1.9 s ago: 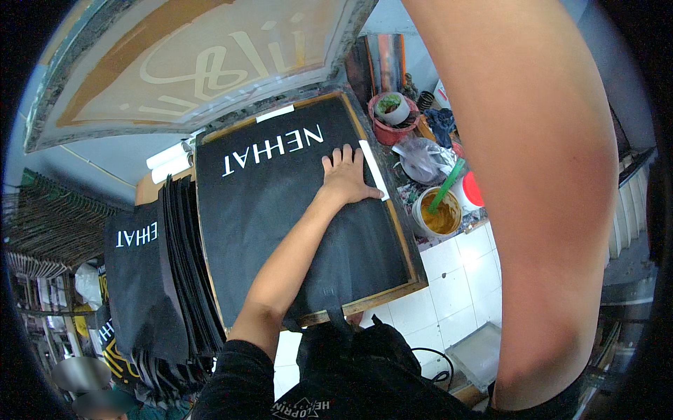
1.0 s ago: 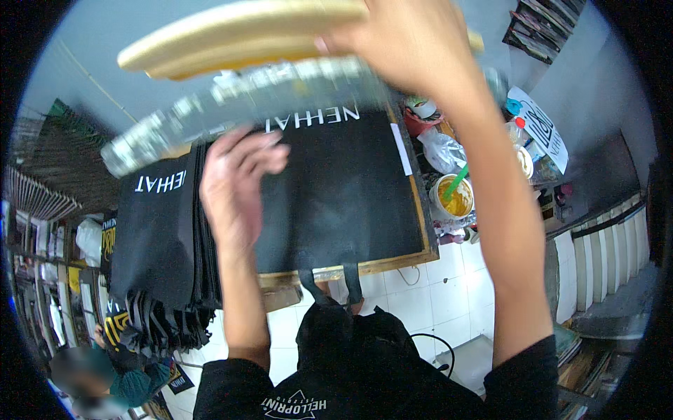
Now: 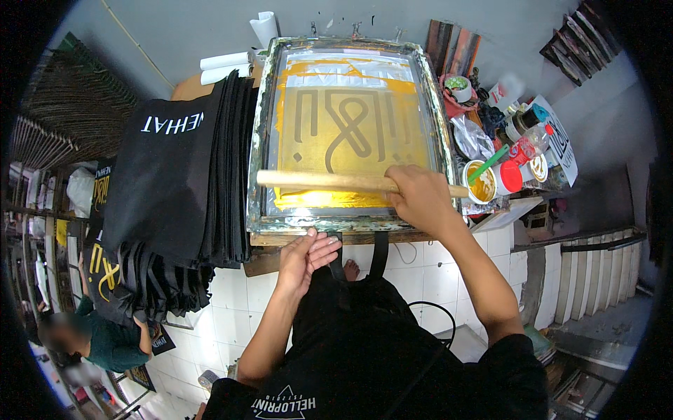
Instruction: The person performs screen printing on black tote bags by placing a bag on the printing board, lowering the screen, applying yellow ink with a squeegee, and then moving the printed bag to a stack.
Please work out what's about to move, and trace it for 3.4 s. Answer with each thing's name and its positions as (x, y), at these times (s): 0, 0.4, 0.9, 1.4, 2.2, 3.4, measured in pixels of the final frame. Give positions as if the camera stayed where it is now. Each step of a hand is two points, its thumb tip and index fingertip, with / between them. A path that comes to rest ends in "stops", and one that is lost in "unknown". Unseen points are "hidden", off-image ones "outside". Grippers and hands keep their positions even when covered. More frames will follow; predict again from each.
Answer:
wooden squeegee: (357, 184) (357, 196) (354, 84) (347, 69) (352, 117) (358, 195)
left hand: (312, 229)/(324, 236) (311, 231)/(327, 249) (282, 191)/(298, 206) (304, 68)/(298, 57) (303, 121)/(294, 113) (279, 228)/(184, 190)
right hand: (391, 197)/(393, 183) (386, 201)/(384, 193) (375, 90)/(376, 77) (373, 80)/(387, 69) (377, 128)/(400, 118) (424, 198)/(427, 178)

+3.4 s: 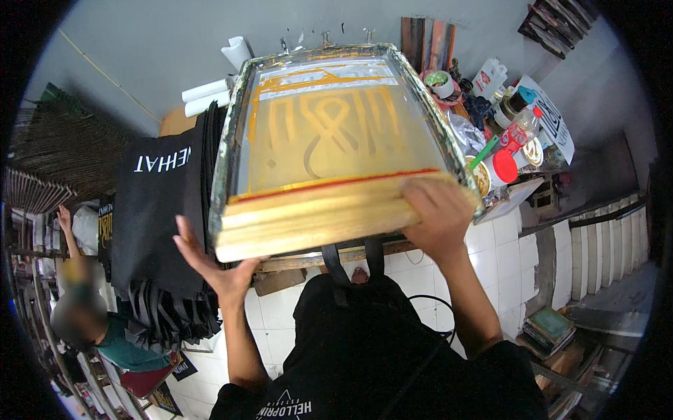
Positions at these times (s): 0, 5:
screen printing frame with yellow stencil: (334, 134) outside
left hand: (271, 255)/(177, 231) (355, 30)/(346, 20)

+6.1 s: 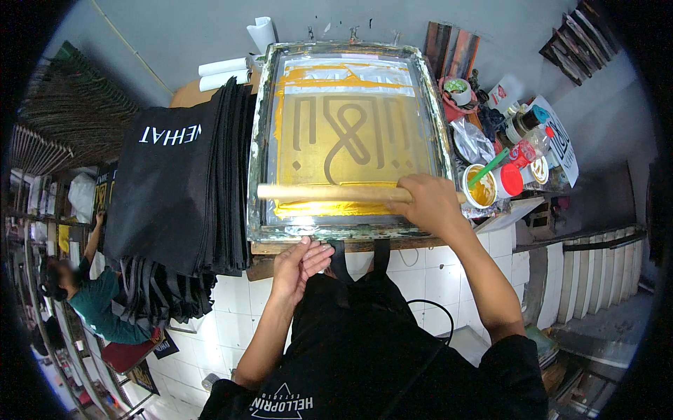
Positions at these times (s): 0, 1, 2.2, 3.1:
screen printing frame with yellow stencil: (347, 136) (349, 130) (349, 130) (356, 127)
wooden squeegee: (357, 194) (354, 78) (352, 157) (360, 216)
left hand: (305, 237)/(317, 244) (277, 173)/(291, 158) (303, 163)/(297, 150) (291, 247)/(223, 204)
right hand: (391, 205)/(405, 191) (379, 84)/(385, 67) (380, 167)/(402, 156) (411, 221)/(410, 204)

